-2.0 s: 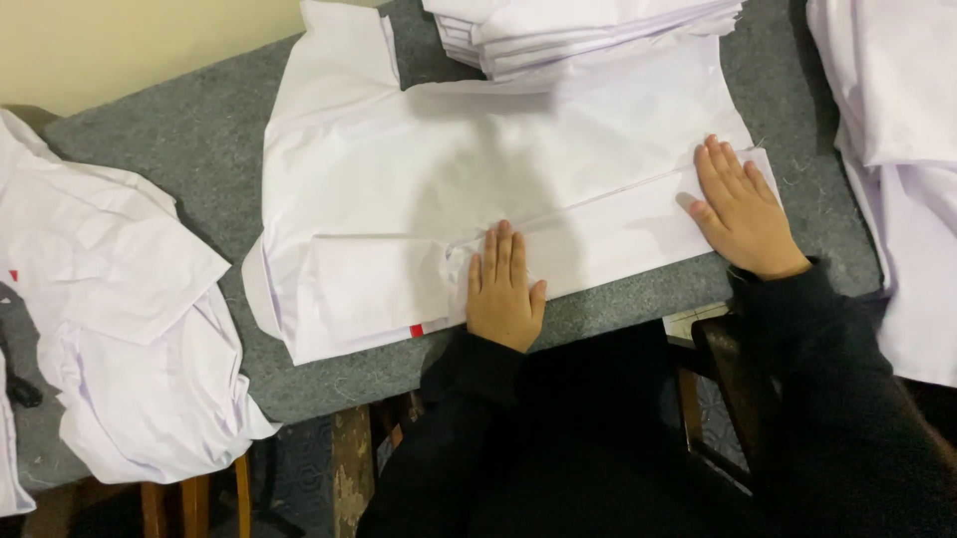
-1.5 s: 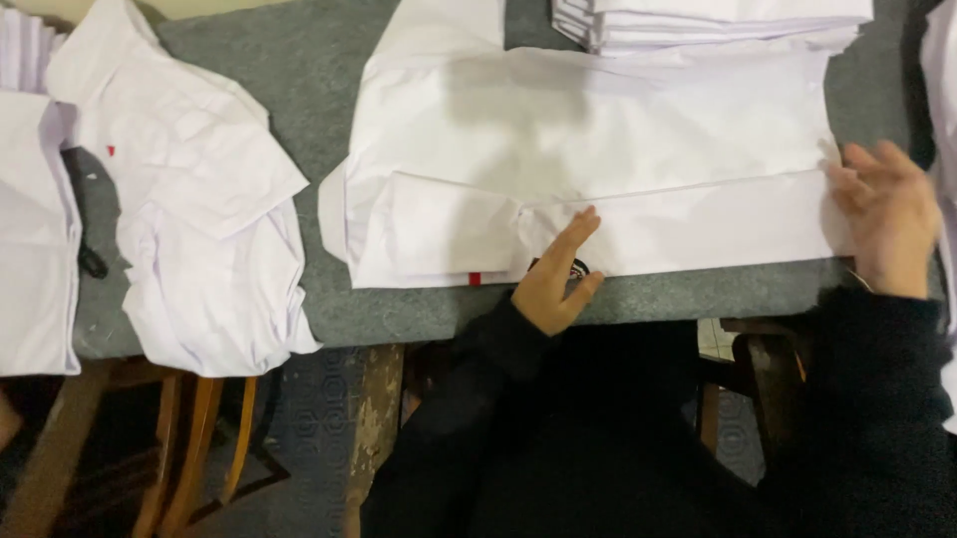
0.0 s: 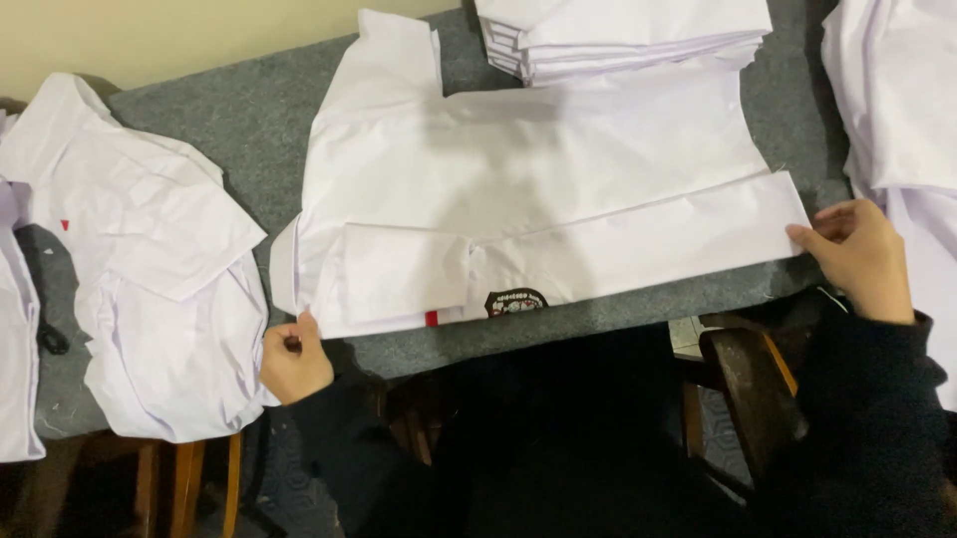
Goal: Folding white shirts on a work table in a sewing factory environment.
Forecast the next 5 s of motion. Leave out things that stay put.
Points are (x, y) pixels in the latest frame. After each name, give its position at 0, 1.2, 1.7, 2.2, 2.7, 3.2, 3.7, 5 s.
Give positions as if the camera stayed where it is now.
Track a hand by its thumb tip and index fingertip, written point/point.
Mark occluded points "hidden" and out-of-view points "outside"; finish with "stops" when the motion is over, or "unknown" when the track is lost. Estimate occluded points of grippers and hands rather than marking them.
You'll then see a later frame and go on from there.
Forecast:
left hand: (304, 318)/(305, 339) (324, 135)/(307, 147) (319, 133)/(309, 146) (307, 175)/(296, 192) (316, 157)/(305, 173) (316, 144)/(308, 155) (313, 141)/(299, 149) (307, 148)/(308, 153)
right hand: (792, 230)/(820, 225) (718, 53)/(730, 61) (729, 52)/(736, 54) (730, 47)/(731, 68) (730, 46)/(729, 68) (729, 48)/(730, 68) (731, 54)/(732, 67) (745, 75)/(742, 74)

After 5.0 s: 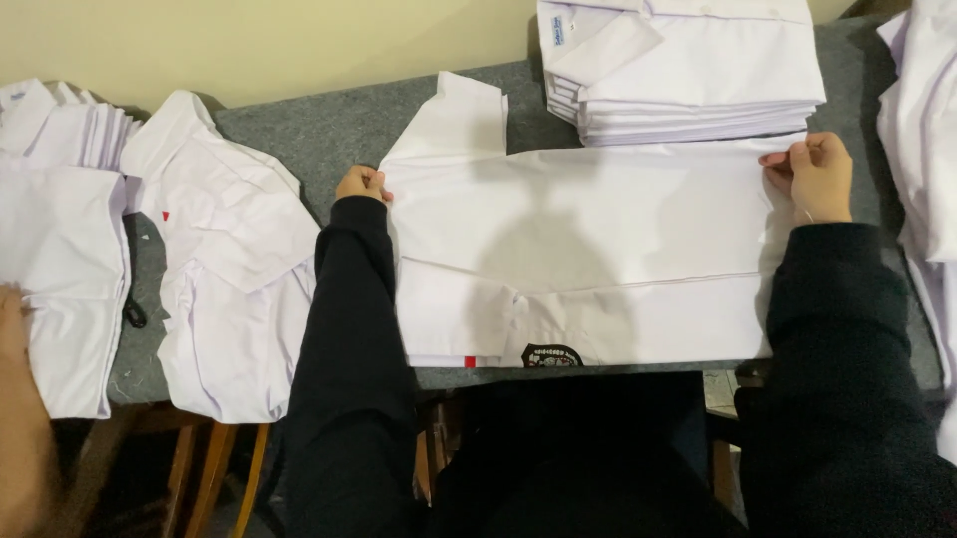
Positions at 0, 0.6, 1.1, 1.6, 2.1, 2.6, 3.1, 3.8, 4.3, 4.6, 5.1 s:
white short-sleeved shirt with black crest: (577, 251) (584, 257) (584, 275) (588, 280) (591, 281) (587, 284) (587, 285) (587, 282) (583, 278) (575, 282) (584, 289)
left hand: (378, 175)/(378, 180) (365, 180)/(362, 185) (358, 213)/(357, 214) (363, 265)/(361, 265) (340, 231)/(351, 233) (376, 239)/(373, 240) (411, 217)/(412, 203) (452, 247)/(442, 212) (442, 231)/(420, 197) (431, 201)/(421, 186) (428, 380)/(443, 354)
right hand: (802, 146)/(799, 145) (838, 153)/(826, 166) (820, 195)/(845, 200) (814, 240)/(823, 242) (821, 205)/(840, 200) (767, 202)/(787, 200) (671, 205)/(691, 162) (720, 236)/(742, 197) (719, 245)/(744, 196) stops

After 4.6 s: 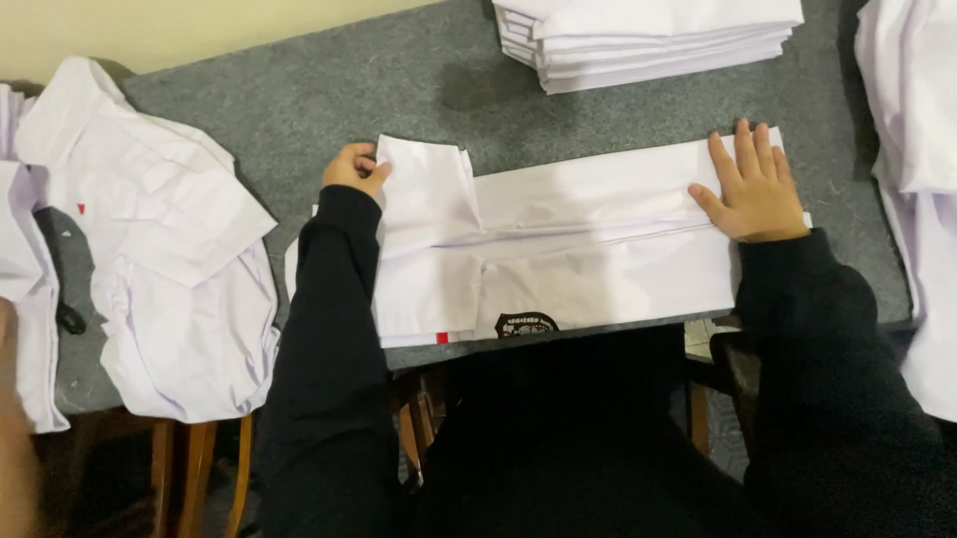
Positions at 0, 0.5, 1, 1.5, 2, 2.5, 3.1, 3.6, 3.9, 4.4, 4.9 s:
left hand: (386, 165)/(372, 149) (393, 367)/(407, 337) (305, 208)/(312, 228) (326, 218)/(319, 204) (324, 211)/(328, 203) (326, 209)/(319, 218) (312, 203)/(317, 205) (323, 210)/(328, 199) (321, 207)/(327, 207) (458, 186)/(455, 183) (485, 241)/(480, 196)
right hand: (696, 190)/(717, 135) (698, 192)/(719, 140) (698, 191)/(717, 138) (700, 190)/(719, 139) (700, 188)/(720, 138) (700, 190)/(720, 139) (699, 190)/(719, 139) (699, 191)/(718, 140) (700, 191)/(718, 141) (561, 216)/(549, 164) (529, 246)/(515, 205)

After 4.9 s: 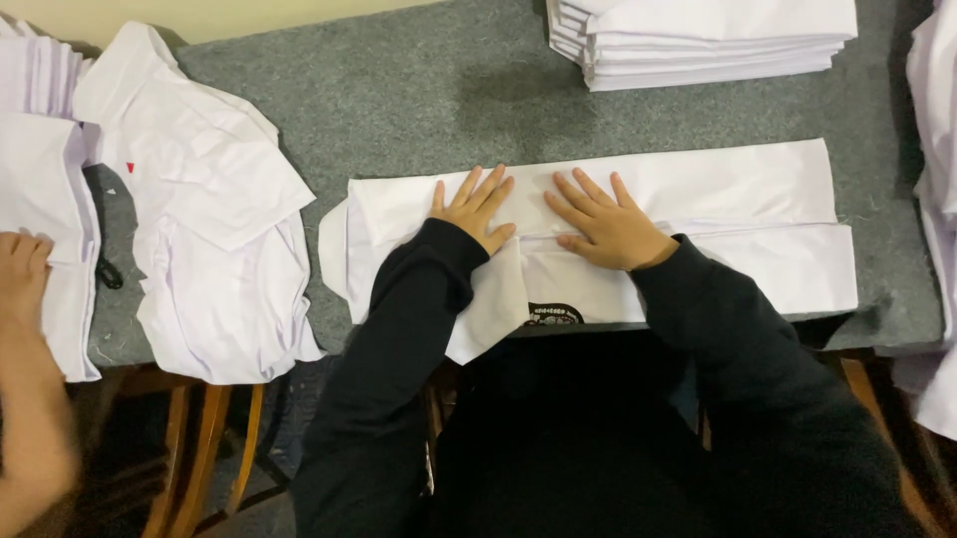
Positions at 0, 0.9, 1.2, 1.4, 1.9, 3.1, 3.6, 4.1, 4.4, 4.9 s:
left hand: (512, 228)/(510, 185) (538, 224)/(539, 178) (538, 226)/(539, 179) (539, 227)/(540, 178) (540, 227)/(541, 179) (542, 221)/(541, 173) (391, 207)/(391, 185) (346, 303)/(347, 316) (363, 296)/(367, 315) (356, 301)/(364, 320)
right hand: (557, 236)/(546, 195) (552, 211)/(564, 163) (648, 198)/(664, 152) (709, 189)/(731, 145) (742, 173)/(780, 134) (703, 214)/(689, 168) (682, 189)/(669, 148) (367, 172)/(367, 163) (352, 178)/(356, 179) (351, 179)/(362, 181)

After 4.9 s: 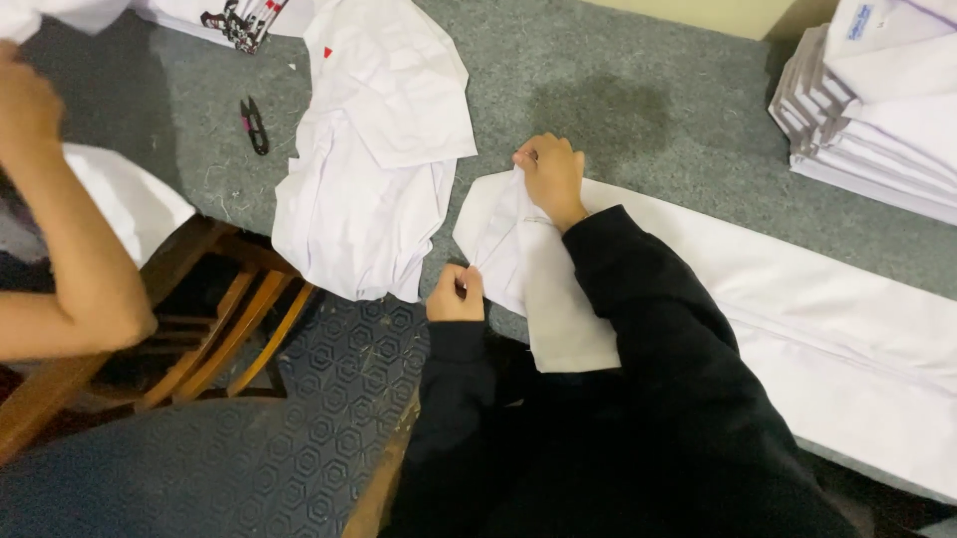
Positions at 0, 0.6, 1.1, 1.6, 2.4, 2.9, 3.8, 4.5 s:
left hand: (470, 269)/(467, 289) (471, 267)/(470, 287) (467, 270)/(465, 290) (467, 269)/(466, 289) (487, 209)/(474, 212) (510, 174)/(502, 173) (500, 157)/(499, 166) (503, 178)/(500, 154)
right hand: (514, 154)/(521, 160) (518, 147)/(526, 155) (519, 143)/(524, 153) (512, 166)/(517, 159) (515, 145)/(522, 153) (521, 152)/(523, 156) (529, 137)/(521, 148) (546, 112)/(538, 119)

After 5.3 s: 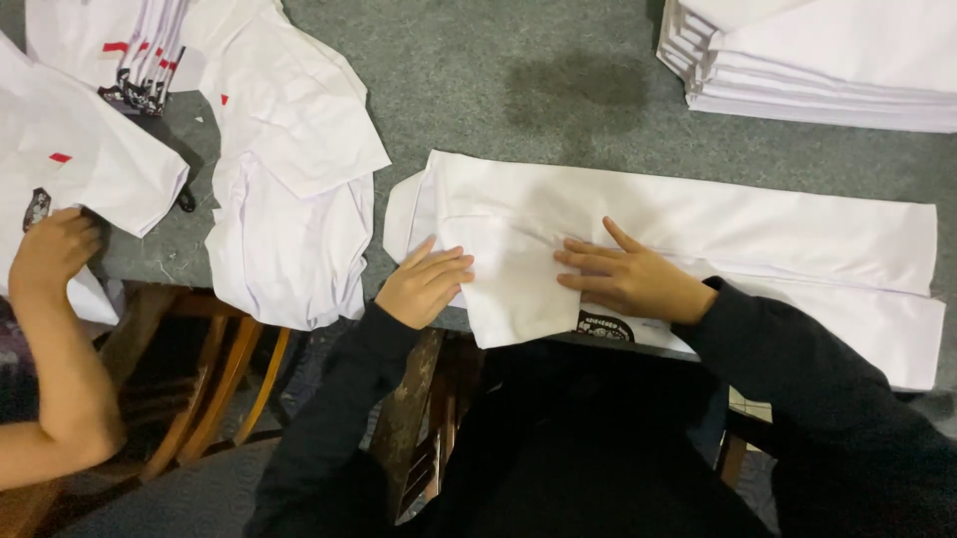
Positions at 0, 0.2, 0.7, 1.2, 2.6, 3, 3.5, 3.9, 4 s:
left hand: (461, 283)/(471, 272) (460, 258)/(464, 253) (470, 286)/(473, 275) (472, 296)/(476, 282) (473, 300)/(480, 279) (481, 317)/(493, 296) (486, 318)/(493, 278) (479, 280)/(484, 264) (473, 254)/(472, 259)
right hand: (579, 291)/(563, 281) (583, 264)/(579, 260) (582, 299)/(544, 323) (573, 308)/(567, 313) (604, 341)/(598, 333) (596, 336)/(578, 320) (594, 339)/(567, 297) (590, 293)/(579, 278) (598, 251)/(590, 250)

